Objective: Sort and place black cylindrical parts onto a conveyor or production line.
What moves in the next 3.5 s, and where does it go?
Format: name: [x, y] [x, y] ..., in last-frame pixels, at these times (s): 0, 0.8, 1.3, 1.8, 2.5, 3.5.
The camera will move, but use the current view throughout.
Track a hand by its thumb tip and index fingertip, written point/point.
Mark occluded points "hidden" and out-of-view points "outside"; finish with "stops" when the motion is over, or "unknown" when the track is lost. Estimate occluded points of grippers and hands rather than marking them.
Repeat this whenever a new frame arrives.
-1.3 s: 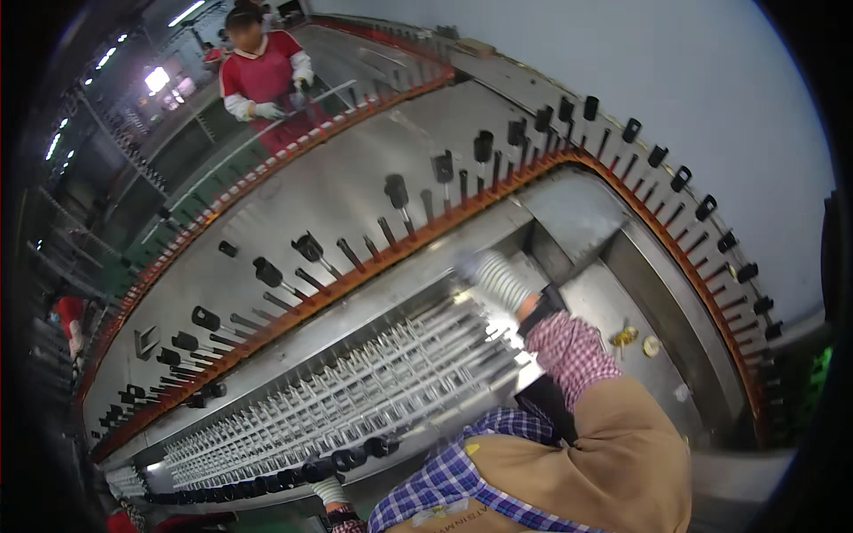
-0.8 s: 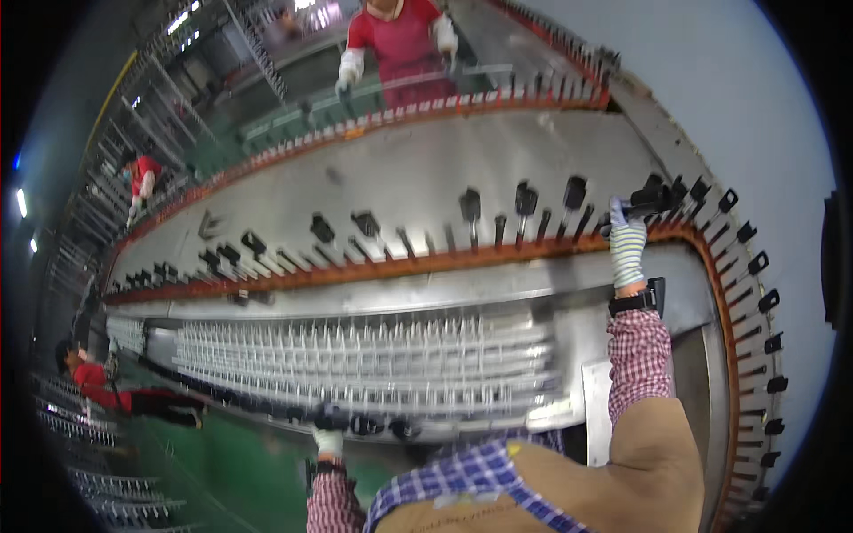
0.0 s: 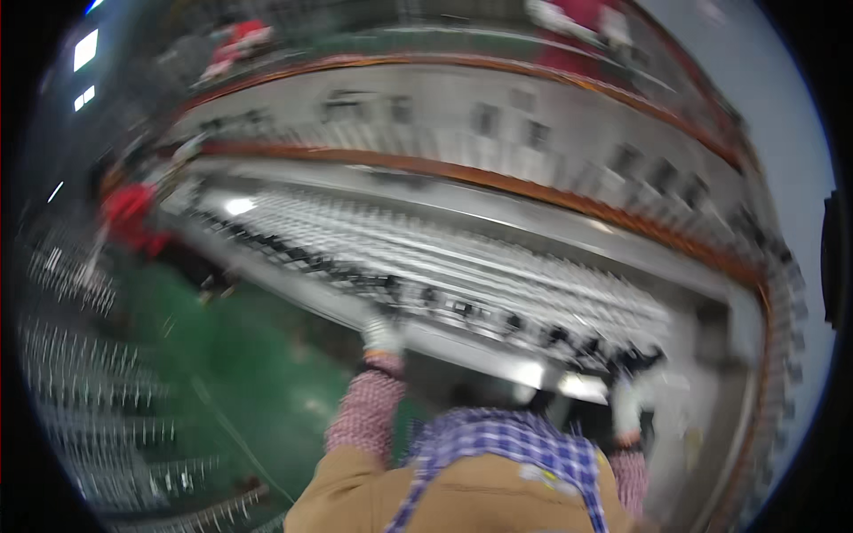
long metal rack loaded with black parts: [407, 304] [345, 401] [155, 450] hidden hidden hidden
left hand: [369, 316]/[378, 311] [330, 408]/[334, 412] [230, 475]/[232, 464] outside outside [194, 273]/[198, 273]
right hand: [606, 393]/[605, 384] [542, 318]/[536, 285] [148, 481]/[153, 482] unknown

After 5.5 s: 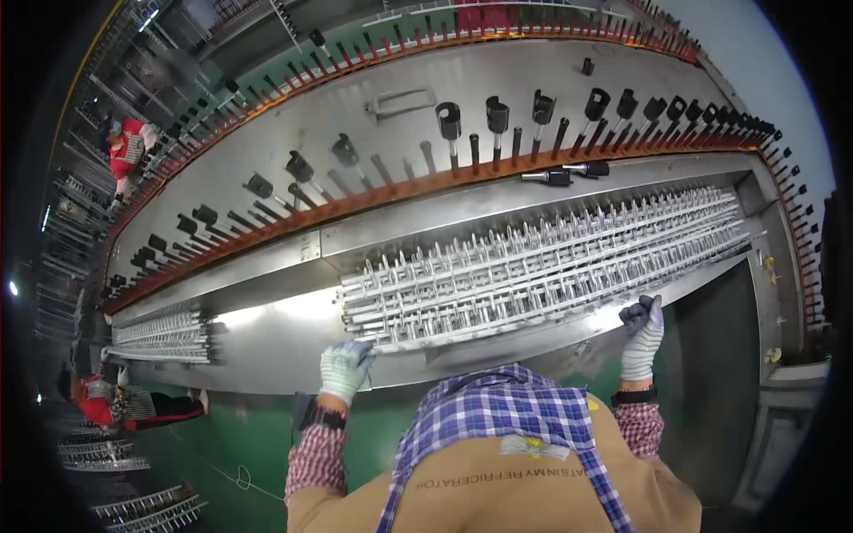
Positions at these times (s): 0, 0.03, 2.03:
long metal rack with bare pegs: [513, 326] [512, 327] [531, 342]
left hand: [373, 357]/[369, 348] [373, 360]/[369, 350] [511, 335]/[512, 328]
right hand: [660, 299]/[641, 300] [660, 300]/[641, 300] [664, 127]/[662, 128]

